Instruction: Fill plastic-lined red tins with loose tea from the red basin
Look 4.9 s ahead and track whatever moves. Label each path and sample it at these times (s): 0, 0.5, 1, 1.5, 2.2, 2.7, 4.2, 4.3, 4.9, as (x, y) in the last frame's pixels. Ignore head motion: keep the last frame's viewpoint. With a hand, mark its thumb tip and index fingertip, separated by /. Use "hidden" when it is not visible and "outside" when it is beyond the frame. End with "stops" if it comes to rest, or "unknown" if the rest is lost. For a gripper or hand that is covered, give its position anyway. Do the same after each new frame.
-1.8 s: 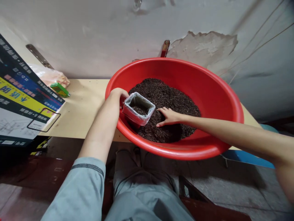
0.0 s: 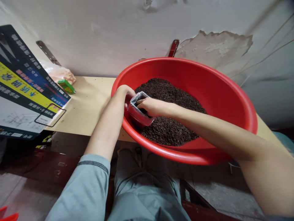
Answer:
clear plastic liner bag: (141, 104) (144, 105) (147, 105) (148, 104) (145, 107) stops
right hand: (144, 111)/(138, 115) (144, 110)/(141, 114) (148, 111)/(142, 107) (149, 114)/(142, 106) (144, 108)/(138, 108) (165, 85)/(169, 77) (148, 91)/(146, 83) (143, 94)/(141, 87) (156, 106)/(160, 97)

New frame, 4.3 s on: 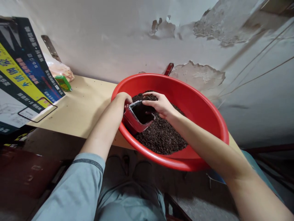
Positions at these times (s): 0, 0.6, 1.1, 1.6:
right hand: (142, 102)/(141, 95) (151, 115)/(155, 108) (156, 115)/(155, 110) (146, 98)/(147, 93)

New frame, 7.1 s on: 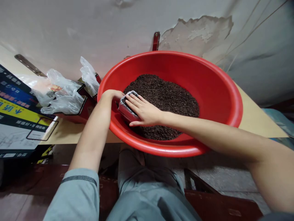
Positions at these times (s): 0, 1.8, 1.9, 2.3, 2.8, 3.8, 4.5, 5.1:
square red tea tin: hidden (130, 111) (130, 112) (130, 111) (137, 107) (151, 95) (150, 92) (150, 93)
clear plastic liner bag: hidden (127, 103) (126, 105) (128, 102) (140, 93) (154, 86) (152, 81) (152, 83)
right hand: (128, 125)/(122, 99) (126, 114)/(123, 98) (126, 116)/(122, 100) (129, 120)/(122, 98) (142, 103)/(144, 80) (154, 97)/(157, 70) (151, 97)/(156, 72) (151, 98)/(154, 73)

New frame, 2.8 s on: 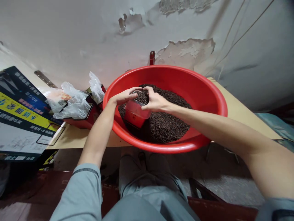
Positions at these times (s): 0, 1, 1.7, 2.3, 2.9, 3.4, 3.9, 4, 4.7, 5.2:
square red tea tin: (137, 112) (151, 101) (149, 98) (149, 98) (147, 100) stops
clear plastic liner bag: (139, 99) (151, 94) (149, 90) (149, 91) (146, 94) (148, 93) stops
left hand: (140, 95)/(142, 89) (147, 105)/(142, 80) (147, 105)/(140, 80) (146, 105)/(142, 80) (145, 106)/(141, 80) (146, 106)/(142, 83) (147, 105)/(147, 85) (147, 105)/(148, 85) (147, 106)/(149, 88) (150, 109)/(153, 88)
right hand: (141, 108)/(143, 88) (152, 103)/(153, 81) (150, 103)/(153, 82) (150, 104)/(152, 83) (148, 106)/(143, 88) (145, 109)/(140, 94) (152, 107)/(146, 88) (151, 106)/(145, 88) (152, 106)/(150, 86) (152, 106)/(151, 86)

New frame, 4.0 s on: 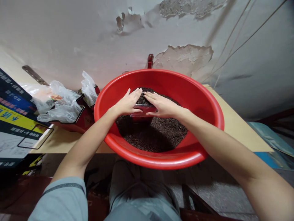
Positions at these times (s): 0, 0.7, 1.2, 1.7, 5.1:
clear plastic liner bag: (143, 100) (143, 100) (143, 100) (143, 100) (147, 92)
left hand: (142, 111)/(144, 90) (142, 111)/(145, 93) (145, 115)/(149, 93) (147, 116)/(149, 90) (144, 94)/(147, 92)
right hand: (146, 113)/(141, 93) (147, 113)/(146, 91) stops

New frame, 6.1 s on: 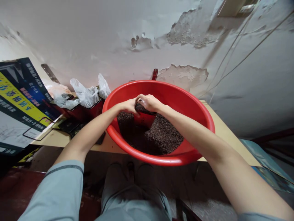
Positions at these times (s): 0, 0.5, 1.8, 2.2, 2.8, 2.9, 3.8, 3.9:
square red tea tin: (144, 117) (149, 120) (143, 123) (150, 123) (146, 125) (146, 125) (148, 122) (148, 122)
clear plastic liner bag: (143, 107) (145, 107) (145, 112) (149, 113) (145, 115) (143, 117) (148, 113) (148, 114)
left hand: (139, 117)/(144, 102) (156, 128)/(140, 106) (140, 115)/(134, 96) (150, 126)/(143, 105) (142, 122)/(138, 110) (153, 132)/(143, 113) (144, 124)/(148, 113) (145, 124)/(148, 112)
right hand: (139, 102)/(136, 100) (145, 101)/(143, 99) (144, 101)/(141, 98) (151, 103)/(148, 99) (141, 107)/(139, 95) (138, 106)/(136, 96) (151, 114)/(151, 116) (151, 114)/(151, 117)

